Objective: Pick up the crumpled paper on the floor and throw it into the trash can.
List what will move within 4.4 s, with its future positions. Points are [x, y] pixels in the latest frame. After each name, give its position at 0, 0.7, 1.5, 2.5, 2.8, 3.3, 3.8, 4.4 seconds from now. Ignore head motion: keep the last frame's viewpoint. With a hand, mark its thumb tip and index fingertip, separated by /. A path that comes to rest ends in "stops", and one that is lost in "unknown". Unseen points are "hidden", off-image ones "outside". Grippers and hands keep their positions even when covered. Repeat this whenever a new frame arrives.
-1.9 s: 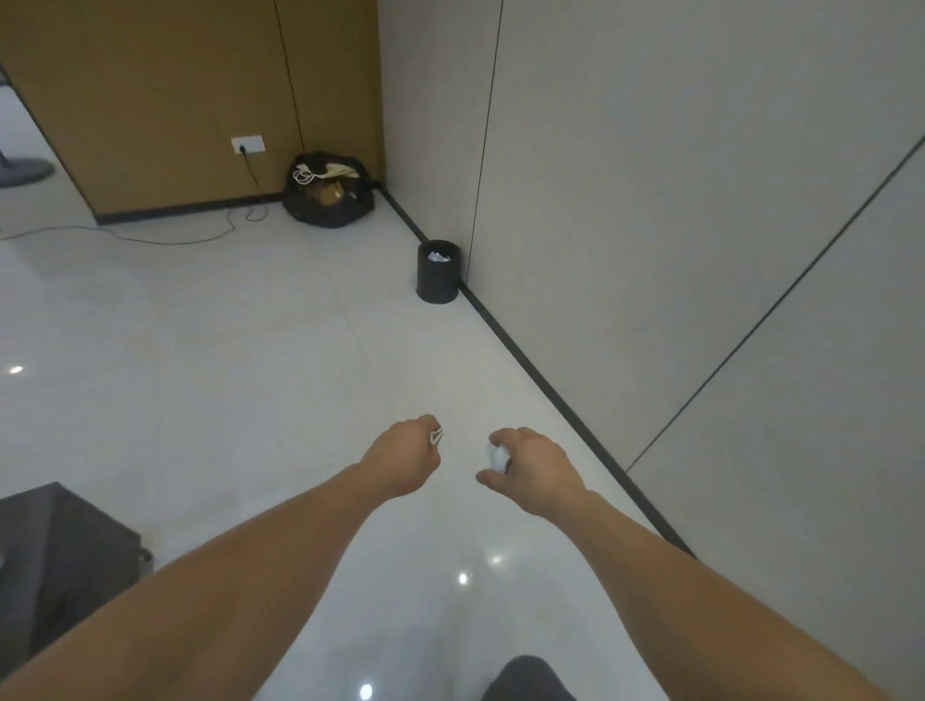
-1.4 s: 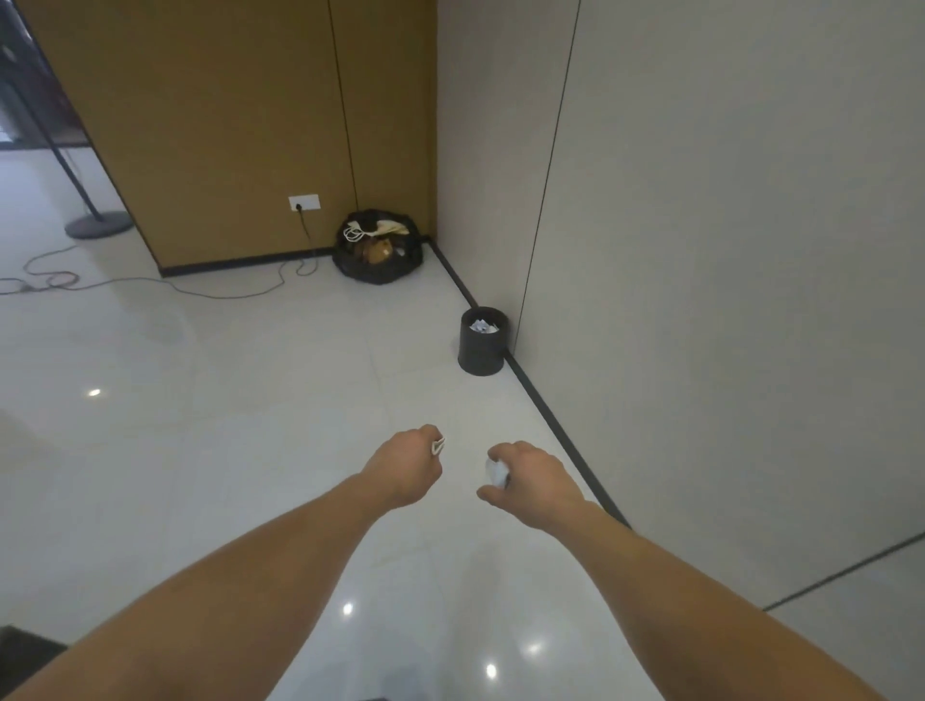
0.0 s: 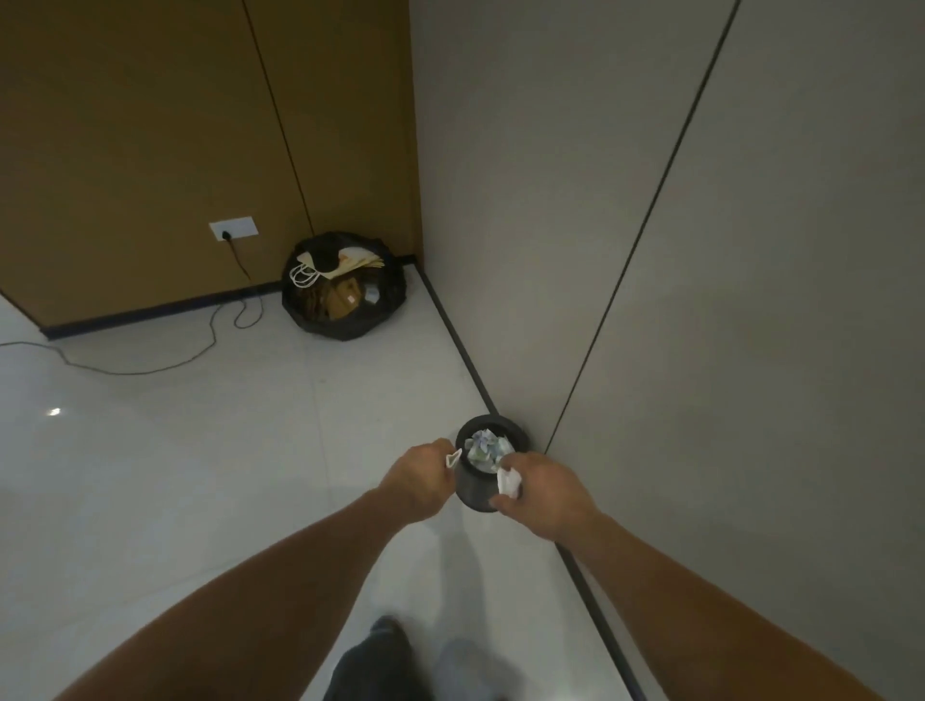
crumpled white and blue paper cup: [454, 458] [479, 400] hidden hidden hidden hidden hidden hidden
crumpled white and blue paper cup: [509, 480] [496, 415] hidden hidden hidden hidden hidden hidden
left hand: [453, 464]/[451, 463] [479, 398]/[479, 399] [478, 399]/[475, 389] [628, 579]/[678, 573] outside unknown
right hand: [492, 501]/[500, 462] [486, 415]/[493, 411] [493, 420]/[510, 410] [595, 625]/[676, 680] outside unknown

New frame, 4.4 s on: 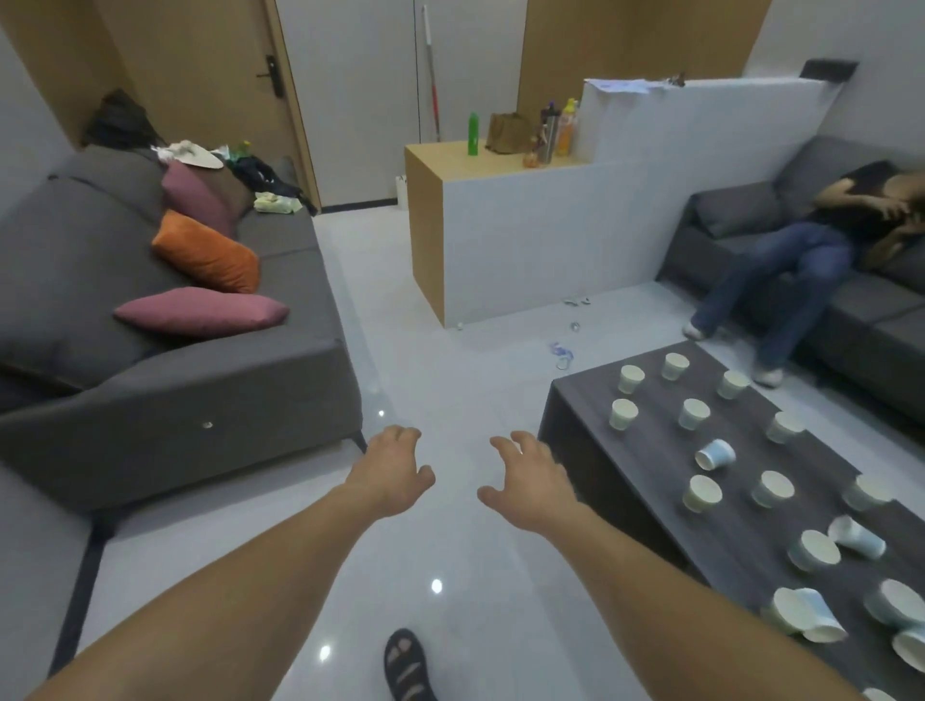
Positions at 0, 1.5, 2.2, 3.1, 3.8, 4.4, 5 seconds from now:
small white paper ball: [458, 327] [458, 327] [458, 327] [465, 334] [508, 321] [531, 344] [552, 301]
flattened light blue and white paper cup: [564, 363] [564, 363] [564, 363] [564, 363] [564, 363] [562, 360] [559, 313]
left hand: [428, 464]/[413, 430] [464, 221]/[458, 217] [467, 262]/[460, 263] [455, 329]/[451, 326] [510, 318]/[513, 319] [532, 341]/[536, 342] [551, 297]/[558, 300]
right hand: [480, 485]/[496, 435] [484, 230]/[489, 221] [483, 269]/[483, 267] [464, 331]/[464, 331] [516, 321]/[519, 326] [557, 364]/[566, 359] [552, 314]/[567, 315]

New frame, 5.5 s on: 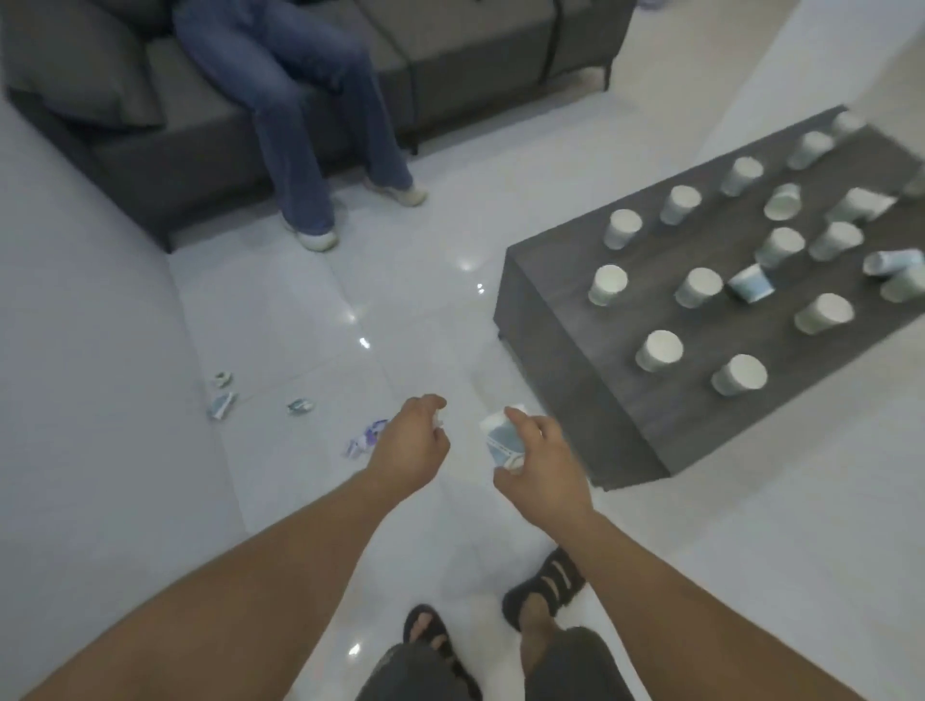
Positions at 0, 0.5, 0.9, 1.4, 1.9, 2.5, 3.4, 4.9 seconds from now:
small white paper ball: [438, 419] outside outside outside outside outside outside hidden
flattened light blue and white paper cup: [504, 438] outside outside outside outside outside outside hidden
left hand: [439, 428]/[441, 398] [907, 549]/[902, 522] outside outside outside outside outside outside
right hand: [498, 467]/[508, 410] outside outside outside outside outside outside outside

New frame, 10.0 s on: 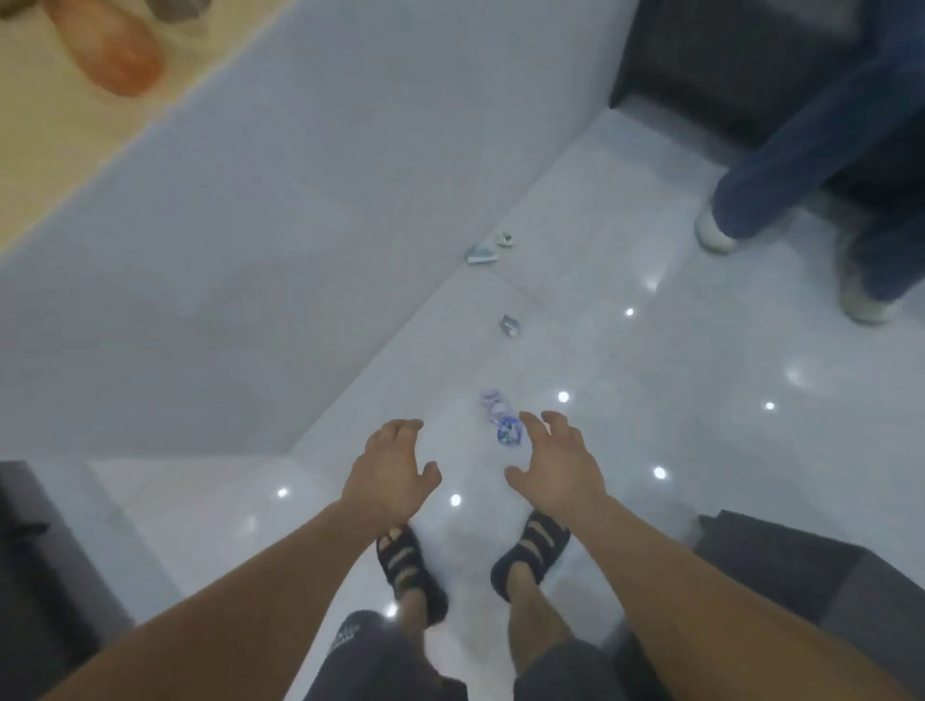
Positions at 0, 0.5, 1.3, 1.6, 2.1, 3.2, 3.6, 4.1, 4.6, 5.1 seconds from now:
crumpled blue-purple printed paper: [509, 431] [509, 431] [475, 431] [454, 434] [456, 429] [589, 467] outside hidden hidden hidden
crumpled pale lilac paper: [496, 405] [496, 405] [496, 405] [496, 405] [492, 425] [626, 581] outside hidden hidden hidden
left hand: [432, 460]/[415, 419] [477, 428]/[473, 406] [478, 427]/[477, 420] [452, 429]/[449, 424] [453, 424]/[457, 413] [576, 466]/[603, 460] outside unknown
right hand: [508, 465]/[524, 407] [506, 444]/[522, 418] [464, 444]/[475, 414] [492, 431]/[490, 391] [493, 424]/[489, 415] [616, 585]/[641, 551] outside unknown

